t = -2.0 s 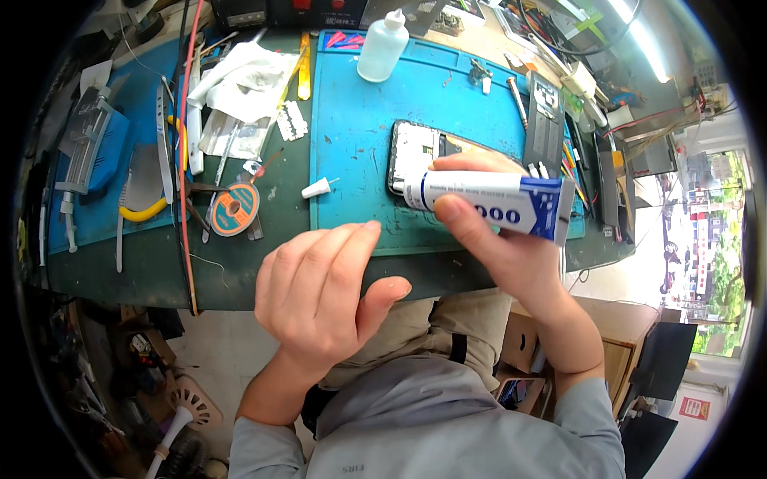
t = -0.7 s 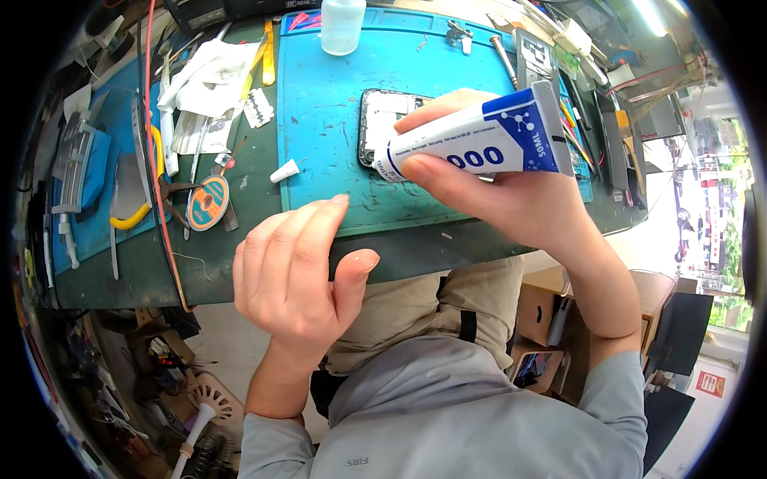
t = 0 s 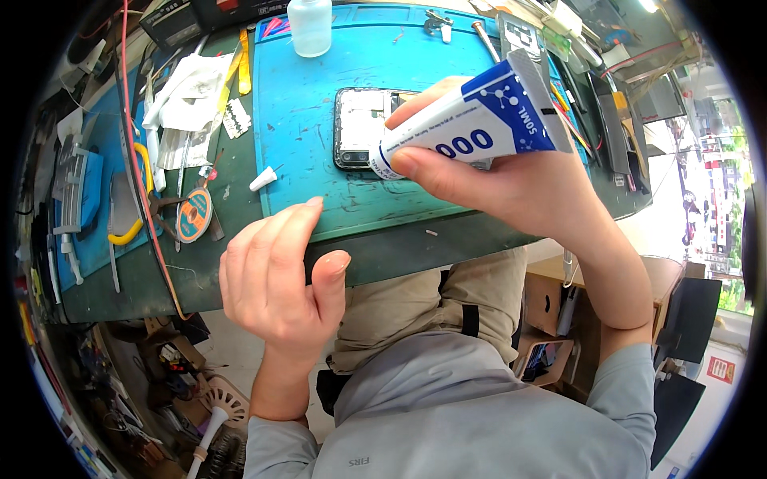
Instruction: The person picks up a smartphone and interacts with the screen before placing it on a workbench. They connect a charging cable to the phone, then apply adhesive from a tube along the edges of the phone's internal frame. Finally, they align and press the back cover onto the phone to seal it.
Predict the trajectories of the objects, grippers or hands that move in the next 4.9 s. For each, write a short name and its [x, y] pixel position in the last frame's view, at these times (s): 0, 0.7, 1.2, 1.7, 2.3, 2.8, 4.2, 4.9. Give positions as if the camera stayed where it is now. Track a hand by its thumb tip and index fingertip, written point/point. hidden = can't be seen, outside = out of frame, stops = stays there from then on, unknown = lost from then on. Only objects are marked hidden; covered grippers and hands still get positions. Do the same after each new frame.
white and blue glue tube: [470, 122] [491, 126] [509, 130] [526, 135] [543, 142] [557, 147] [621, 141] [186, 386]
small white glue cap: [264, 180] [264, 180] [264, 180] [264, 180] [264, 180] [264, 180] [264, 180] [286, 234]
left hand: [352, 246]/[311, 206] [343, 243]/[308, 204] [334, 239]/[306, 203] [322, 237]/[302, 201] [320, 234]/[298, 200] unknown
right hand: [413, 167]/[409, 136] [433, 167]/[431, 137] [456, 168]/[453, 140] [475, 170]/[473, 142] [499, 174]/[494, 145] [517, 176]/[511, 150] [638, 145]/[604, 124] [277, 204]/[273, 194]

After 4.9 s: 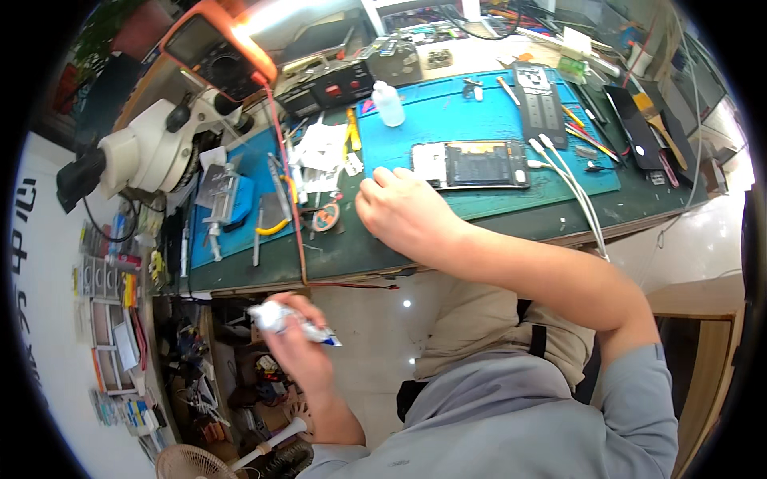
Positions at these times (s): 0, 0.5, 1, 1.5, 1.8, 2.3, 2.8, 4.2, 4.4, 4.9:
white and blue glue tube: [291, 323] [378, 300] [398, 299] [404, 298] [414, 301] [447, 312] [477, 318] [543, 56] stops
small white glue cap: [381, 225] [390, 248] [415, 252] [419, 264] [435, 282] hidden hidden hidden hidden hidden
black phone back cover: [541, 105] [541, 105] [541, 105] [541, 105] [541, 105] [541, 105] [541, 105] [541, 105] [539, 106] [556, 143]
left hand: [287, 316]/[287, 299] [405, 295]/[389, 295] [432, 297]/[404, 291] [437, 296]/[408, 285] [443, 302]/[412, 290] [470, 318]/[441, 307] [475, 321]/[465, 315] [369, 212]/[349, 180] [372, 210]/[349, 177] [439, 227]/[421, 185]
right hand: [379, 217]/[377, 211] [395, 256]/[387, 244] [418, 256]/[411, 249] [425, 271]/[420, 262] [433, 293]/[454, 278] [476, 315]/[494, 301] [498, 314]/[508, 320] [555, 74]/[571, 70] [550, 104]/[563, 83] [577, 132]/[561, 128]

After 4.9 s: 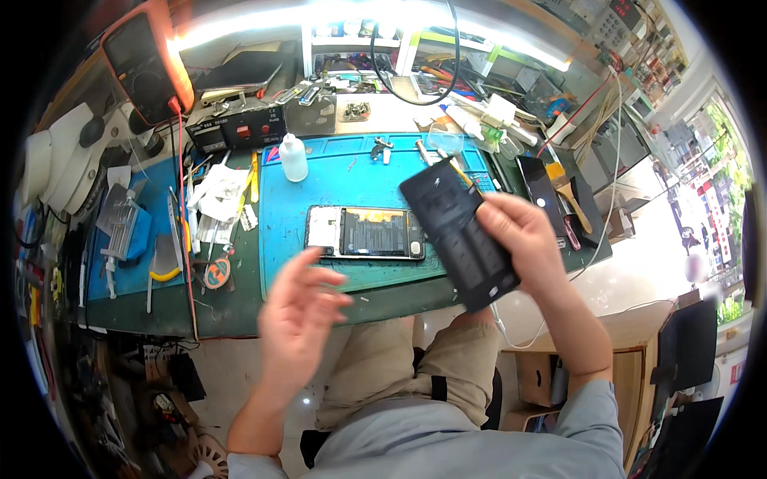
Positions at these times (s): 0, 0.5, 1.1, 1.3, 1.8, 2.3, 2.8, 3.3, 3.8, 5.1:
black phone back cover: [461, 234] [403, 304] [414, 334] [414, 341] [415, 357] [409, 346] [410, 353] [404, 354] [406, 349] [416, 339]
left hand: [332, 297]/[316, 250] [375, 310]/[373, 294] [400, 325]/[394, 295] [393, 324]/[394, 305] [386, 341]/[391, 330] [380, 334]/[386, 316] [380, 338]/[376, 314] [373, 342]/[360, 312] [369, 335]/[362, 303] [367, 327]/[364, 294]
right hand: [484, 208]/[468, 201] [446, 290]/[392, 305] [449, 322]/[397, 334] [450, 329]/[394, 342] [461, 358]/[401, 363] [453, 345]/[394, 354] [457, 366]/[410, 349] [448, 369]/[405, 359] [457, 349]/[405, 356] [464, 313]/[410, 339]

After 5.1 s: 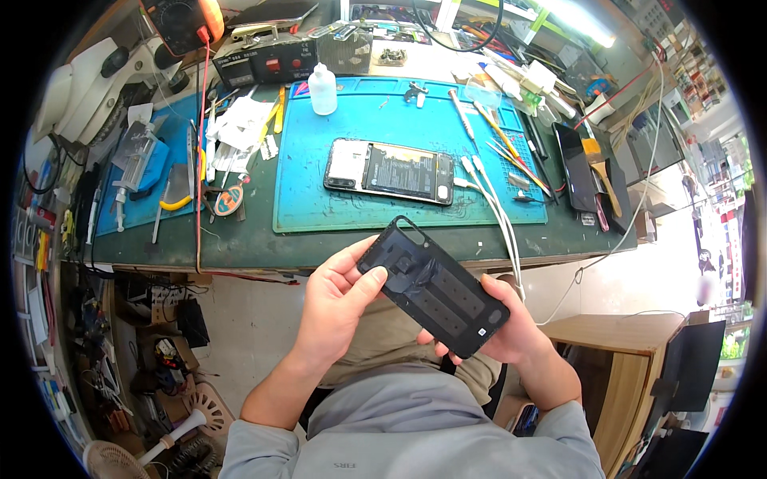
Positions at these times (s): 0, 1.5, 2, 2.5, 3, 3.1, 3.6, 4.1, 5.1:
black phone back cover: [433, 287] [391, 170] [391, 171] [391, 172] [393, 174] [393, 173] [390, 174] [391, 174] [410, 175]
left hand: [380, 270]/[382, 236] [333, 211]/[329, 133] [334, 207]/[329, 133] [334, 206]/[330, 134] [331, 209]/[347, 164] [331, 210]/[347, 166] [332, 207]/[348, 166] [332, 204]/[341, 165] [372, 190]/[388, 146]
right hand: [486, 270]/[425, 291] [430, 208]/[415, 160] [429, 209]/[415, 162] [428, 213]/[415, 165] [427, 213]/[415, 165] [427, 214]/[414, 164] [427, 216]/[413, 166] [446, 197]/[436, 161] [464, 225]/[450, 201]

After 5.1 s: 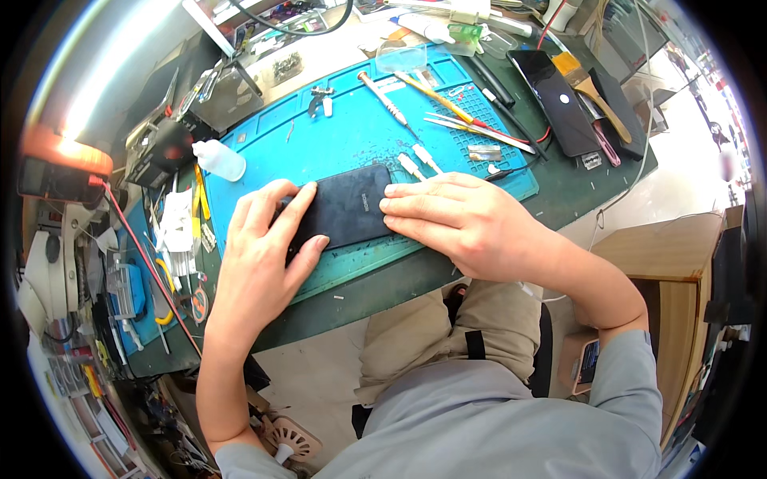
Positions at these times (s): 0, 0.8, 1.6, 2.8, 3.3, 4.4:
smartphone with exposed battery: [344, 212] [344, 212] [344, 212] [344, 212] [331, 209] [318, 242]
black phone back cover: [344, 210] [350, 202] [324, 215] [328, 214] [326, 212] [307, 240]
left hand: [313, 241]/[307, 187] [371, 232]/[377, 168] [290, 252]/[266, 204] [255, 276]/[251, 258] [246, 242]/[269, 210] [270, 274]/[257, 271]
right hand: [430, 239]/[401, 219] [421, 241]/[406, 222] [386, 238]/[379, 198] [381, 243]/[369, 187] [390, 238]/[372, 191] [400, 244]/[365, 221]

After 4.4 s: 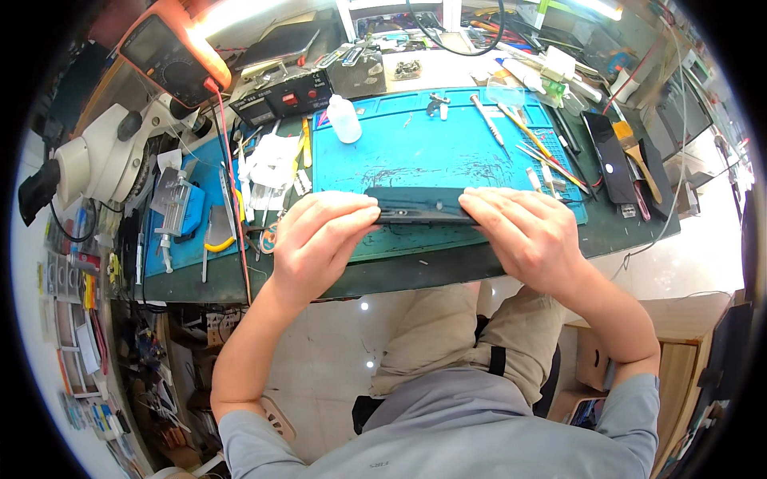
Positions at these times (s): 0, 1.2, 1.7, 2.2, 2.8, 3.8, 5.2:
smartphone with exposed battery: [422, 210] [526, 257] [555, 242] [557, 176] [583, 203] [572, 268] [530, 273]
translucent brown phone case: hidden hidden hidden hidden hidden [657, 262] [603, 296]
left hand: [371, 223]/[372, 212] [500, 260]/[508, 258] [556, 249]/[547, 259] [543, 225]/[535, 208] [582, 243]/[568, 225] [567, 266]/[574, 252] [488, 233]/[571, 246]
right hand: [490, 226]/[472, 199] [569, 302]/[547, 285] [613, 334]/[612, 318] unknown

